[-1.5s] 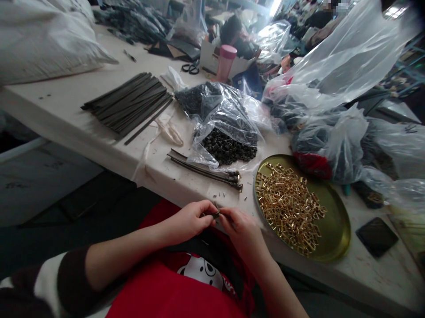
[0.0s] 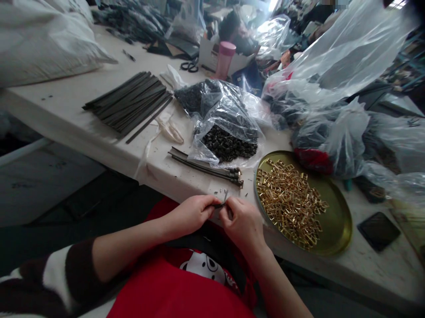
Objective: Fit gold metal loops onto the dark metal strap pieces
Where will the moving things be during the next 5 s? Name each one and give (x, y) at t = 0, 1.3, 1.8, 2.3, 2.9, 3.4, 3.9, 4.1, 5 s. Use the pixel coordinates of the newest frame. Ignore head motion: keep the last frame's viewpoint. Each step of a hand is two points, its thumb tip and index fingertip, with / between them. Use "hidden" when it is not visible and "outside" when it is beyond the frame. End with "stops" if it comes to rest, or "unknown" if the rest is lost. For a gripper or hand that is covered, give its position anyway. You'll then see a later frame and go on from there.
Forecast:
dark strap: (216, 207) (205, 197) (204, 194) (205, 206) (218, 204) (236, 200) (233, 187) (230, 184) (221, 196)
gold metal buckle loop: hidden hidden hidden hidden hidden hidden (264, 180) (269, 179) (228, 206)
small black keeper ring: hidden hidden (241, 153) (239, 177) (240, 199) hidden hidden hidden hidden
left hand: (214, 209)/(224, 208) (218, 194)/(216, 191) (215, 182)/(219, 187) (221, 195)/(219, 199) (227, 206)/(223, 214) (230, 198)/(234, 192) (231, 191)/(223, 200) (229, 189)/(222, 198) (230, 202)/(225, 210)
right hand: (225, 207)/(225, 214) (245, 160)/(242, 159) (242, 156)/(239, 153) (242, 171)/(240, 171) (240, 202)/(240, 199) (232, 203)/(229, 200) (267, 177)/(270, 181) (267, 177)/(268, 182) (228, 207)/(225, 208)

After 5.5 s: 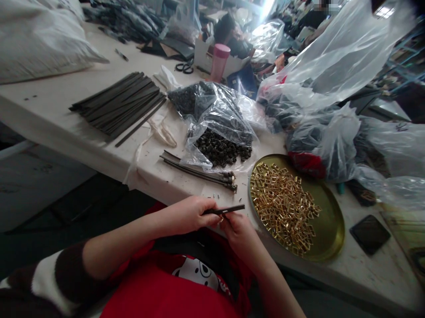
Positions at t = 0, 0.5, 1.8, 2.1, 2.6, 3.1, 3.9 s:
dark strap: (214, 212) (216, 213) (209, 209) (212, 210) (211, 206) (210, 213) (223, 211)
gold metal buckle loop: (222, 217) (217, 219) (218, 212) (219, 212) (229, 205) (216, 213) (215, 215)
left hand: (218, 219)/(218, 223) (215, 219)/(215, 220) (215, 215)/(213, 216) (218, 217)/(215, 216) (208, 210)/(209, 215) (209, 216)/(213, 215) (214, 215)/(213, 217)
right hand: (218, 218)/(210, 219) (219, 220)/(208, 218) (217, 217)/(214, 205) (217, 216)/(213, 205) (230, 209)/(230, 199) (217, 214)/(216, 205) (220, 213)/(220, 212)

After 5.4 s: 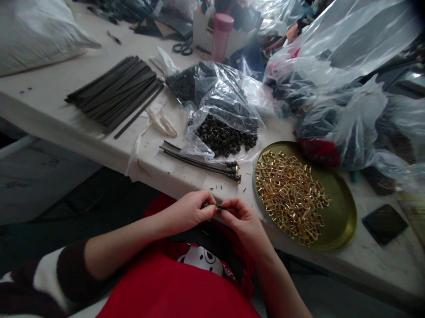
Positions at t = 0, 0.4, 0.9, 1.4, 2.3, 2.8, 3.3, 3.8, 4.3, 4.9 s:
dark strap: (214, 208) (212, 203) (208, 212) (209, 222) (215, 181) (218, 181) (208, 206) (207, 209) (220, 197) (218, 215)
gold metal buckle loop: (218, 208) (222, 202) (218, 210) (219, 217) hidden hidden hidden hidden (217, 193) (227, 206)
small black keeper ring: hidden hidden hidden hidden (236, 146) (231, 177) (225, 200) (218, 205) (224, 198) hidden
left hand: (214, 209)/(215, 211) (223, 208)/(219, 206) (210, 213)/(216, 208) (216, 225)/(230, 210) (217, 189)/(212, 195) (220, 186)/(218, 192) (217, 202)/(217, 207) (217, 208)/(218, 209) (217, 200)/(226, 189) (222, 206)/(219, 191)
right hand: (220, 211)/(223, 207) (224, 209)/(224, 206) (225, 215)/(222, 205) (220, 218)/(221, 208) (238, 146)/(237, 146) (231, 180)/(234, 174) (227, 201)/(228, 202) (221, 207)/(220, 203) (233, 197)/(225, 195) (225, 211)/(223, 200)

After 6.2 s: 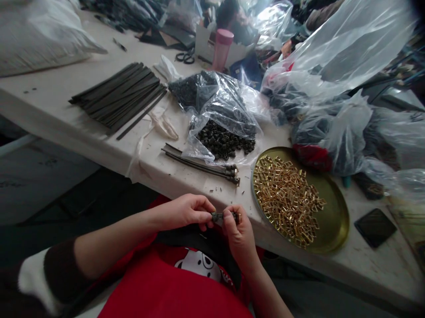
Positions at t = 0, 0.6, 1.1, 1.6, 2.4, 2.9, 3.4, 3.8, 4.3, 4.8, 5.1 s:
dark strap: (212, 218) (214, 216) (185, 180) (196, 177) stops
dark strap: (143, 116) (143, 116) (143, 116) (145, 107) (203, 213) (173, 251) (170, 248) (163, 250) (159, 252) (162, 248) (162, 252)
gold metal buckle loop: (236, 217) (232, 218) (234, 187) (229, 187) (235, 185) stops
left hand: (213, 219)/(215, 217) (221, 218)/(218, 218) (209, 189)/(211, 188) (146, 119)/(145, 119) (192, 205)/(199, 202) (222, 228)/(221, 223) (220, 220)/(224, 215) (215, 225)/(222, 220) (209, 232)/(217, 226) (207, 231)/(214, 229) (207, 230)/(216, 232)
right hand: (226, 212)/(225, 217) (224, 214)/(217, 212) (232, 193)/(229, 183) (218, 188)/(228, 173) (254, 187)/(244, 188) (241, 206)/(238, 203) (232, 208)/(225, 210) (223, 222)/(216, 221) (221, 225)/(212, 225) (218, 225)/(210, 230) (217, 231)/(208, 229)

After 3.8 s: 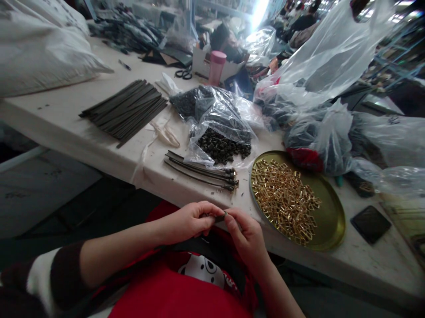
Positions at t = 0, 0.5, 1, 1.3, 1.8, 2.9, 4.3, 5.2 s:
dark strap: (170, 250) (166, 252) (169, 247) (169, 251) (202, 250) (213, 216) (196, 201) (207, 215)
left hand: (218, 222)/(224, 218) (213, 229)/(220, 225) (211, 229)/(217, 228) (211, 228)/(219, 231) (201, 247)/(212, 254) (211, 221)/(213, 220) (208, 186)/(210, 192) (220, 204)/(227, 202)
right hand: (225, 219)/(219, 219) (224, 222)/(215, 224) (221, 224)/(213, 230) (220, 229)/(211, 228) (217, 247)/(218, 258) (224, 208)/(220, 209) (235, 158)/(236, 154) (240, 190)/(238, 193)

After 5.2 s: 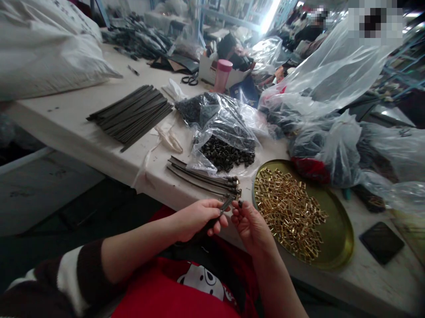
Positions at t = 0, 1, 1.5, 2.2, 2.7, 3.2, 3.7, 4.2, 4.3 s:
dark strap: (209, 226) (221, 217) (224, 236) (231, 206) (229, 200) (223, 230) (194, 251) (179, 270) (179, 271)
gold metal buckle loop: hidden hidden hidden hidden hidden (262, 187) (216, 261) hidden hidden
small black keeper ring: (240, 204) (232, 217) (241, 233) hidden hidden hidden hidden hidden hidden
left hand: (223, 216)/(230, 214) (224, 220)/(220, 229) (226, 244)/(220, 254) (227, 208)/(224, 218) (226, 206)/(221, 214) (220, 241)/(213, 245) (211, 270)/(208, 254) (183, 281)/(185, 268) (184, 284)/(186, 269)
right hand: (244, 202)/(242, 204) (235, 218)/(235, 216) (240, 234)/(241, 230) (262, 190)/(262, 191) (262, 186)/(263, 185) (262, 182)/(262, 178) (224, 280)/(225, 259) (183, 310)/(182, 287) (183, 313)/(181, 294)

